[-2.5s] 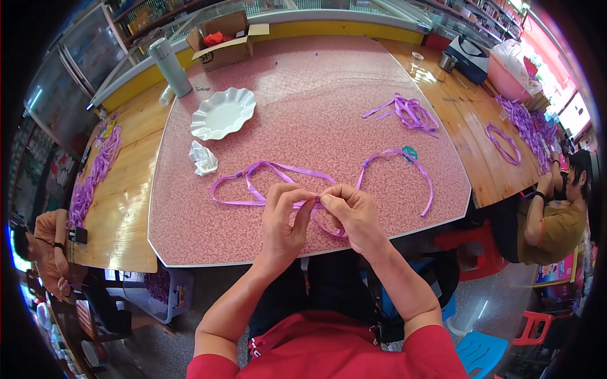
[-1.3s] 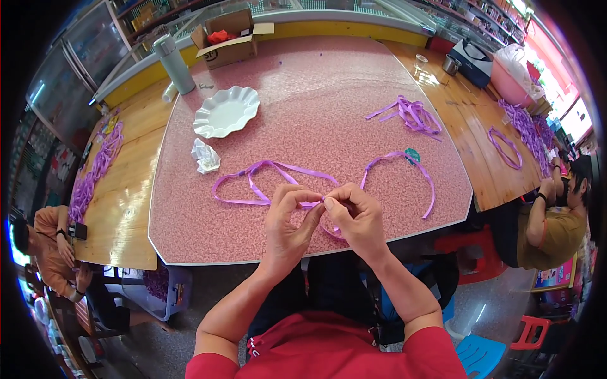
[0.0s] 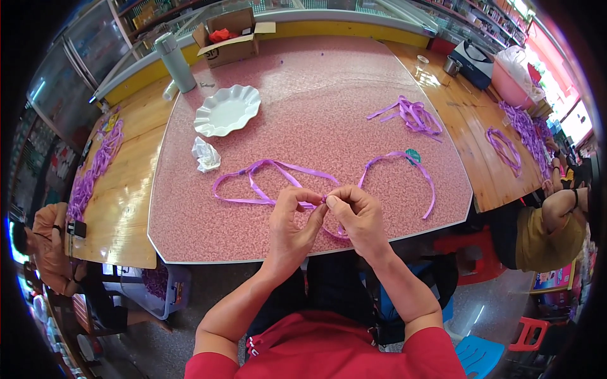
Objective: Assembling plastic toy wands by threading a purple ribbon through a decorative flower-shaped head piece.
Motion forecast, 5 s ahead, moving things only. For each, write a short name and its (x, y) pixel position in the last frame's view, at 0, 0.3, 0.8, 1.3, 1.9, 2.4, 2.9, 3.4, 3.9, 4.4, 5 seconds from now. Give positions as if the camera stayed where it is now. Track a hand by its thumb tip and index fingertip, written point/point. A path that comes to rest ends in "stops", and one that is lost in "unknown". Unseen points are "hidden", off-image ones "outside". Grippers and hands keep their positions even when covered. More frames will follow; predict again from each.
purple ribbon: (368, 165) (368, 165) (367, 165) (367, 166) (365, 165) (370, 166) (371, 165) (369, 165) (374, 182) (362, 193) (360, 176)
left hand: (323, 208)/(316, 200) (324, 208)/(318, 200) (320, 206)/(318, 198) (321, 209)/(316, 202) (322, 210)/(320, 205) (328, 218)/(330, 201) (312, 228)/(310, 210) (322, 223)/(316, 218) (363, 212)/(366, 172) (285, 199)/(291, 198) (245, 199)/(247, 211)
right hand: (331, 198)/(326, 200) (330, 199)/(325, 201) (330, 199)/(327, 202) (332, 207)/(330, 202) (332, 209)/(330, 203) (340, 211)/(340, 207) (337, 217)/(339, 216) (335, 221)/(339, 220) (396, 161)/(385, 156) (484, 147)/(478, 142) (452, 156)/(451, 155)

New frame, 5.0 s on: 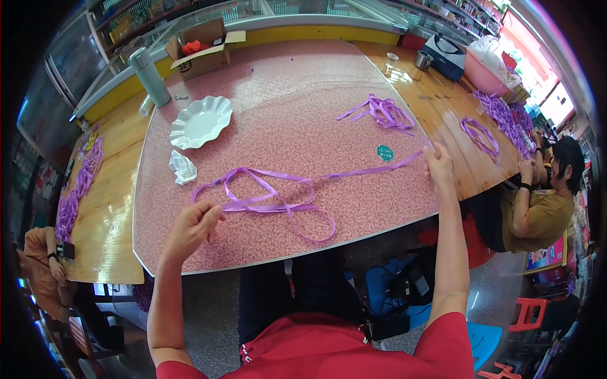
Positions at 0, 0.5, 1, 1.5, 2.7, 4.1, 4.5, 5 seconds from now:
purple ribbon: (332, 176) (341, 179) (346, 186) (336, 196) (353, 190) (345, 208) stops
left hand: (221, 208)/(225, 220) (279, 208)/(277, 228) (282, 215)/(281, 230) (285, 219)/(282, 228) (298, 236)/(293, 237) (285, 224)/(290, 228) (284, 229)/(287, 225) (289, 229)/(285, 223)
right hand: (426, 148)/(425, 147) (300, 229)/(293, 205) (301, 226)/(297, 211) (291, 230)/(283, 218) (315, 217)/(309, 209) (302, 234)/(296, 230) (299, 233)/(297, 226) (298, 229)/(297, 223)

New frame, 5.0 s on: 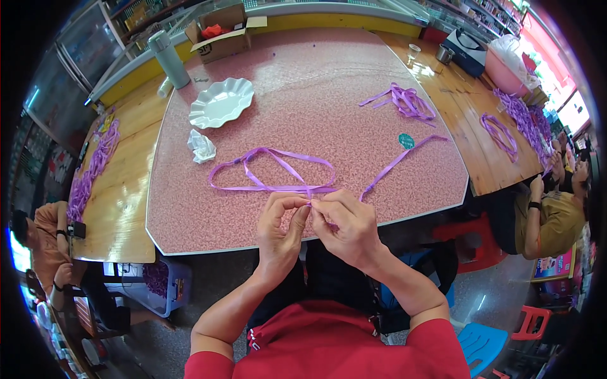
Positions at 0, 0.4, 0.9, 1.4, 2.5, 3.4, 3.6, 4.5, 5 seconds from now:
purple ribbon: (364, 194) (365, 191) (373, 180) (368, 187) stops
right hand: (318, 210)/(317, 204) (317, 210)/(318, 204) (326, 197)/(322, 198) (322, 204)/(321, 202) (317, 208)/(320, 202) (314, 205)/(313, 203) (316, 207)/(316, 206) stops

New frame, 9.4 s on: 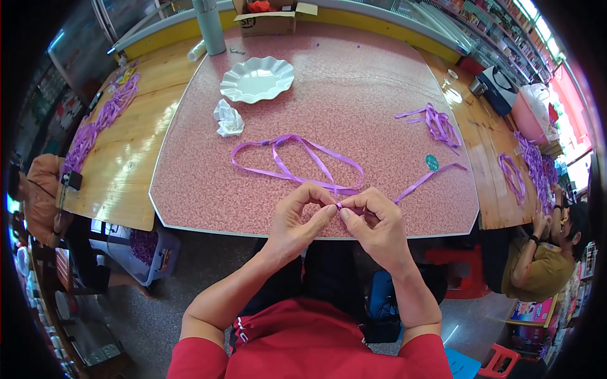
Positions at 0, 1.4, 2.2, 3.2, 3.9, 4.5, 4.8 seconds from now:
purple ribbon: (397, 201) (400, 201) (399, 204) (392, 236) (338, 188) (332, 177) (335, 183)
left hand: (334, 210)/(331, 205) (333, 215)/(333, 209) (311, 235)/(309, 231) (363, 245)/(383, 221) (206, 171)/(208, 173) (175, 156)/(176, 161) (248, 181)/(253, 175)
right hand: (345, 213)/(344, 206) (346, 220)/(345, 209) (341, 231)/(343, 229) (372, 243)/(369, 239) (441, 210)/(439, 208) (456, 195)/(453, 195) (456, 207)/(452, 200)

